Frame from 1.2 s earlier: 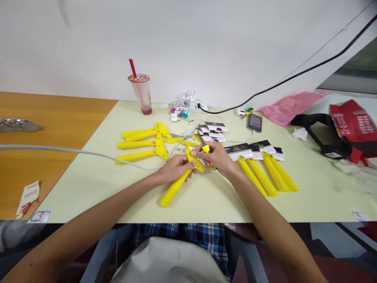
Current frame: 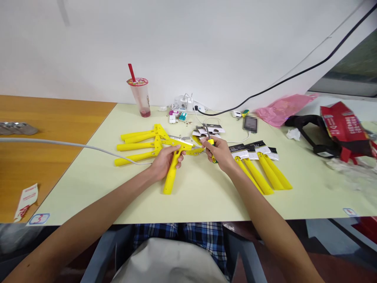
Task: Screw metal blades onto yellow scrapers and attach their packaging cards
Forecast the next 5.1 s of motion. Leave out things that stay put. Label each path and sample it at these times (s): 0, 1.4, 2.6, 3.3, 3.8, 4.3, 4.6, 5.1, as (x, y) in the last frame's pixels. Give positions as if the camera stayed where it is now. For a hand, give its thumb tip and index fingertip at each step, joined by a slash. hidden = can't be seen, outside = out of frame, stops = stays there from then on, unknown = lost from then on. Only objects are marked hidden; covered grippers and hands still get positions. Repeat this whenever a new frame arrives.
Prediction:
yellow scraper: (174, 164) (158, 157) (174, 170) (172, 168) (167, 167) (170, 150) (170, 149) (170, 157)
green and yellow screwdriver: (211, 144) (192, 145) (195, 153) (193, 156) (196, 155) (199, 152) (199, 150) (207, 147)
left hand: (183, 145)/(182, 150) (165, 140)/(166, 145) (182, 157)/(183, 162) (181, 154)/(180, 160) (183, 156)/(179, 152) (178, 160)/(187, 152) (178, 160)/(188, 155) (177, 150)/(176, 140)
right hand: (199, 139)/(203, 144) (180, 145)/(185, 150) (180, 157)/(187, 153) (181, 153)/(183, 157) (182, 151)/(188, 156) (187, 145)/(191, 150) (188, 145)/(191, 151) (199, 137)/(195, 144)

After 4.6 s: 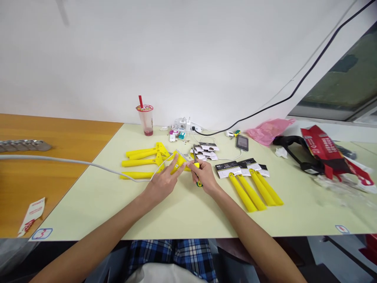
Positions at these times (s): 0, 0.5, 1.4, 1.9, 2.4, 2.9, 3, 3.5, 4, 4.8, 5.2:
yellow scraper: (171, 165) (171, 173) (172, 176) (170, 178) (157, 166) (164, 171) (164, 172) (164, 172) (165, 173) (168, 178) (170, 180)
green and yellow screwdriver: (197, 167) (203, 164) (202, 164) (202, 165) (202, 157) (213, 153) (216, 153) (212, 156) (212, 155) (216, 154) (211, 158)
left hand: (177, 176)/(186, 171) (178, 166)/(176, 157) (178, 170)/(177, 166) (176, 173)/(176, 167) (162, 159)/(160, 151) (169, 164)/(168, 156) (170, 166)/(169, 157) (170, 166)/(170, 158) (171, 167)/(169, 159) (176, 170)/(174, 165) (178, 173)/(176, 167)
right hand: (187, 162)/(190, 167) (196, 155)/(193, 161) (189, 162)/(189, 162) (188, 166)/(189, 163) (198, 159)/(198, 152) (213, 150)/(216, 150) (217, 149)/(219, 148) (211, 151)/(215, 152) (211, 151)/(214, 152) (219, 149)/(221, 149) (214, 154)/(215, 151)

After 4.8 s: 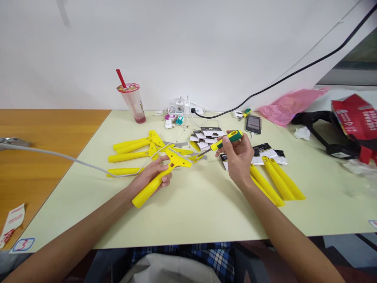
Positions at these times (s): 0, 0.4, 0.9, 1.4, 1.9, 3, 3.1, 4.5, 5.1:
green and yellow screwdriver: (220, 144) (214, 150) (212, 152) (211, 152) (210, 153) (209, 159) (209, 159) (195, 151) (195, 152)
left hand: (169, 166)/(168, 158) (172, 169)/(172, 161) (172, 169)/(172, 161) (172, 169)/(172, 162) (173, 170)/(171, 161) (174, 170)/(175, 164) (175, 170)/(175, 164) (172, 169)/(171, 161) (172, 170)/(172, 160)
right hand: (224, 137)/(227, 136) (218, 144)/(220, 140) (215, 146)/(218, 142) (214, 147)/(216, 141) (213, 149)/(217, 143) (206, 162)/(215, 146) (204, 163)/(218, 144) (189, 155)/(197, 135) (188, 154)/(201, 132)

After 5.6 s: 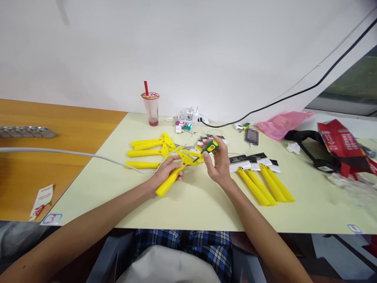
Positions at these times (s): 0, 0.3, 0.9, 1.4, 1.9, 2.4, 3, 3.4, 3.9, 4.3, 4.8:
yellow scraper: (176, 173) (175, 171) (170, 167) stops
left hand: (184, 164)/(182, 157) (183, 163)/(179, 156) (179, 158)/(173, 151) (178, 156)/(171, 148) (178, 156)/(172, 148) (177, 155)/(172, 147) (178, 156)/(172, 148) (178, 157)/(171, 147) (180, 160)/(174, 150) stops
right hand: (204, 154)/(212, 136) (203, 153)/(217, 137) (202, 153)/(212, 134) (201, 154)/(209, 141) (201, 153)/(208, 139) (200, 153)/(204, 145) (200, 153)/(207, 143) (199, 154)/(205, 144) (203, 151)/(213, 140) (202, 152)/(208, 142) (199, 151)/(211, 149)

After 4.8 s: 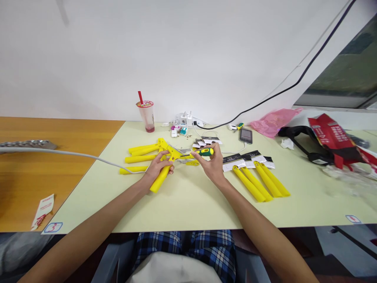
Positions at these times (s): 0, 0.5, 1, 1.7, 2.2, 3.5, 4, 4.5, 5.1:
yellow scraper: (166, 167) (167, 167) (170, 169) (172, 171) (172, 172) (174, 174) (179, 181) stops
green and yellow screwdriver: (200, 153) (200, 154) (203, 153) (205, 151) (214, 145) (215, 147) (210, 150) (207, 151) (207, 152)
left hand: (175, 161)/(170, 153) (176, 160)/(170, 152) (177, 162)/(172, 154) (180, 164)/(176, 156) (179, 165)/(175, 157) (182, 168)/(180, 161) (187, 175)/(187, 169) stops
right hand: (193, 153)/(204, 150) (194, 153)/(206, 151) (196, 153)/(206, 147) (199, 153)/(206, 146) (208, 142)/(216, 139) (213, 139)/(219, 136) (209, 143)/(214, 138) (206, 145)/(210, 140) (204, 146)/(209, 140)

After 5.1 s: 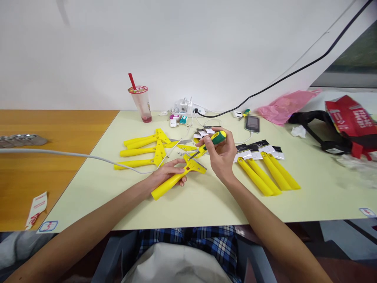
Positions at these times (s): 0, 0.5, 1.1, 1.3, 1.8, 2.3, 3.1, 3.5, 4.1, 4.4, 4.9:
green and yellow screwdriver: (209, 144) (207, 146) (206, 147) (205, 146) (200, 145) (200, 146) (199, 145) (199, 146) (199, 146) (200, 144) (199, 147)
right hand: (206, 137)/(212, 130) (201, 144)/(207, 134) (198, 147)/(205, 135) (197, 149)/(207, 132) (198, 151)/(205, 129) (200, 151)/(206, 128) (196, 151)/(203, 130) stops

